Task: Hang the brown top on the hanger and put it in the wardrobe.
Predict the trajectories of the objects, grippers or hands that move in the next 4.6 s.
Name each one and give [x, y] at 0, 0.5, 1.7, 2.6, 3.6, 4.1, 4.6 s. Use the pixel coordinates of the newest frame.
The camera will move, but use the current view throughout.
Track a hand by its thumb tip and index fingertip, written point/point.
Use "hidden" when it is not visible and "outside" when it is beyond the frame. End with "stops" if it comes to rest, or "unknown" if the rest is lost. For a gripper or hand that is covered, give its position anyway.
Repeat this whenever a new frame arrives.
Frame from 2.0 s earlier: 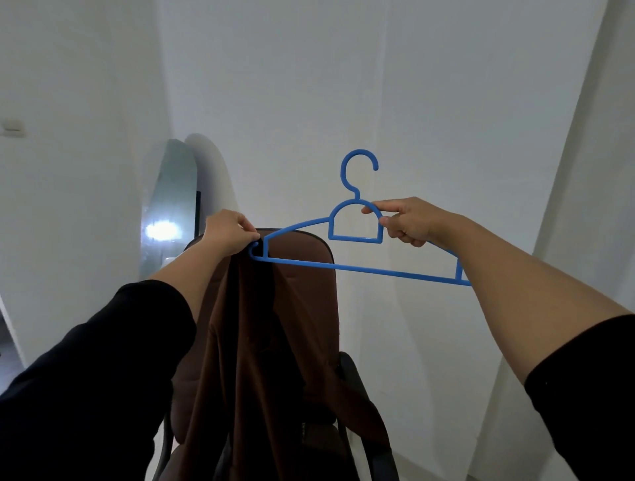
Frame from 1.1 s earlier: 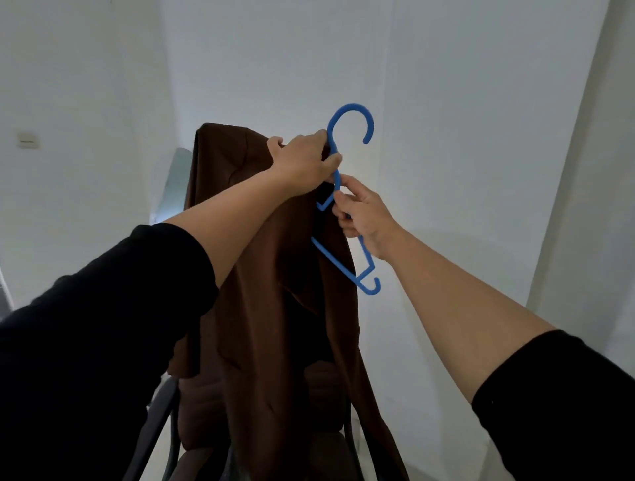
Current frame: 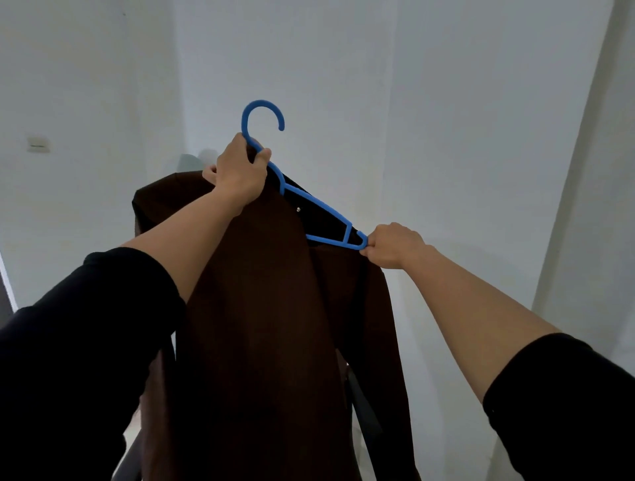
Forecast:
blue plastic hanger: [282, 188] [296, 184] [291, 204] [329, 193] outside outside outside
brown long-sleeved top: [268, 337] [279, 319] [299, 357] [317, 350] [590, 362] outside outside
left hand: [261, 143]/[256, 149] [277, 136]/[268, 138] [290, 155]/[295, 168] [297, 183]/[302, 192] [595, 155]/[586, 159] outside outside
right hand: [363, 249]/[371, 253] [367, 238]/[381, 243] [363, 214]/[360, 205] [378, 192]/[374, 198] outside outside outside

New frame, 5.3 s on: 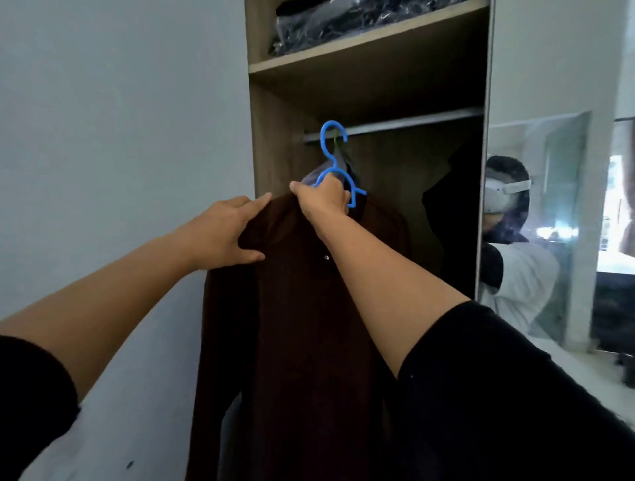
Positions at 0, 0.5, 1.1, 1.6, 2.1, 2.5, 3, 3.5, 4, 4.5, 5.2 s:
blue plastic hanger: [339, 178] [355, 139] [367, 137] [367, 147] [370, 161] [370, 161] [370, 161] [370, 161] hidden hidden hidden
brown long-sleeved top: [308, 347] [316, 276] [330, 241] [338, 255] [361, 294] [361, 294] [361, 294] [361, 294] hidden hidden hidden
white wardrobe door: [129, 188] [129, 188] [129, 188] [129, 188] [129, 188] [129, 188] [128, 282] [250, 355] [371, 359] [364, 273] outside
left hand: [267, 251]/[272, 186] [279, 198]/[286, 151] [312, 185]/[319, 155] [317, 199]/[320, 173] [240, 235]/[238, 200] [41, 214]/[12, 144] outside [147, 252]/[137, 182] [436, 265]/[428, 184] [444, 271]/[461, 221] outside
right hand: [293, 180]/[315, 182] [321, 141]/[340, 145] [340, 142]/[354, 146] [347, 154]/[361, 149] [299, 203]/[314, 175] [158, 284]/[171, 235] [62, 405]/[53, 336] outside/[189, 471] [458, 456]/[438, 380] [490, 394]/[469, 331] outside/[618, 409]

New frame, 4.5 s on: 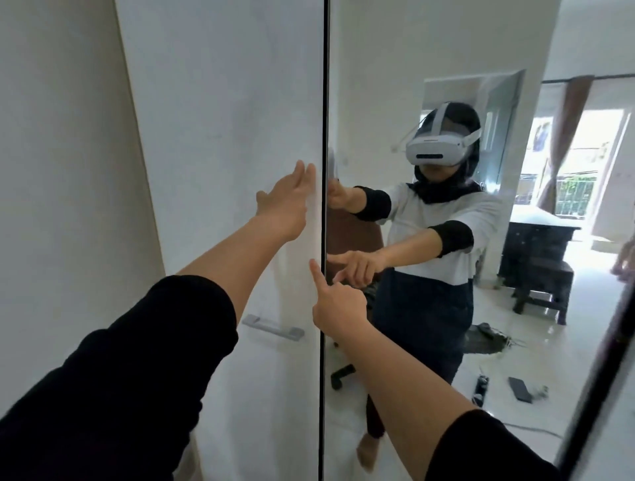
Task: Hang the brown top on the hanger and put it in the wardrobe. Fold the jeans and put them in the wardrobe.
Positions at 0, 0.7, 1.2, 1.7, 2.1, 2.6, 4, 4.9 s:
white wardrobe door: [243, 208] [317, 363] stops
white wardrobe door: [615, 446] [615, 446] outside outside outside hidden hidden hidden
left hand: [292, 204]/[309, 162] [432, 231]/[442, 192] outside outside outside unknown
right hand: [326, 297]/[317, 253] [420, 339]/[408, 302] outside outside outside unknown

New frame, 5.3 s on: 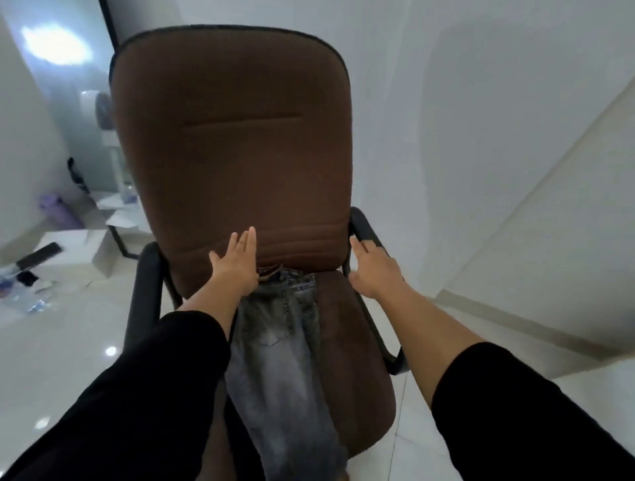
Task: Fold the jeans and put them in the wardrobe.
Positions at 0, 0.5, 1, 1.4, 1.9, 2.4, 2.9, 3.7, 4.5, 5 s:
grey jeans: [281, 372] [281, 372] [279, 365] [278, 357] [280, 379] outside hidden outside [476, 480] outside
left hand: [253, 272]/[249, 226] [273, 296]/[269, 267] [275, 281]/[270, 263] [248, 269]/[251, 261] [244, 246]/[273, 251] [565, 327]/[534, 17] unknown
right hand: [350, 268]/[354, 232] [321, 300]/[321, 277] [309, 294]/[314, 271] [311, 284]/[300, 261] [318, 277]/[307, 241] [561, 425]/outside unknown

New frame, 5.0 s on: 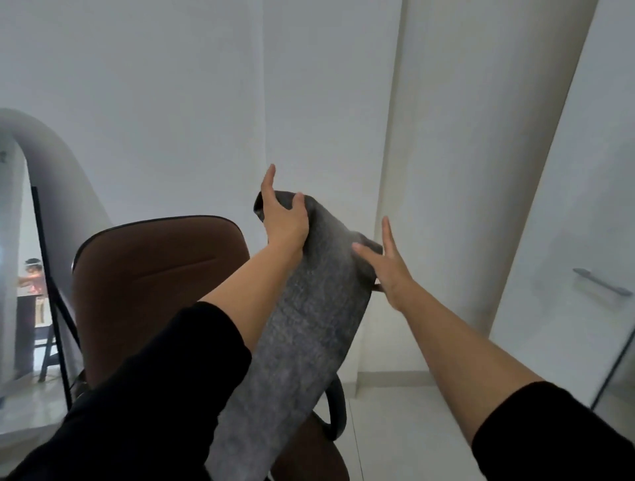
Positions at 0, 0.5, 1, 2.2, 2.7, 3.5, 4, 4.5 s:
grey jeans: [303, 317] [286, 330] [341, 364] [321, 440] [278, 464] [240, 411] [244, 473] outside
left hand: [300, 193]/[273, 163] [271, 192]/[254, 152] [283, 255]/[261, 254] [303, 301]/[289, 262] [249, 366]/[244, 321] [223, 341]/[223, 329] outside [233, 467]/[198, 469]
right hand: [349, 241]/[382, 215] [319, 269]/[313, 257] [321, 237]/[308, 225] [375, 311]/[365, 270] [321, 366]/[310, 328] [268, 342]/[261, 323] [275, 470]/[270, 475] [259, 464]/[279, 450]

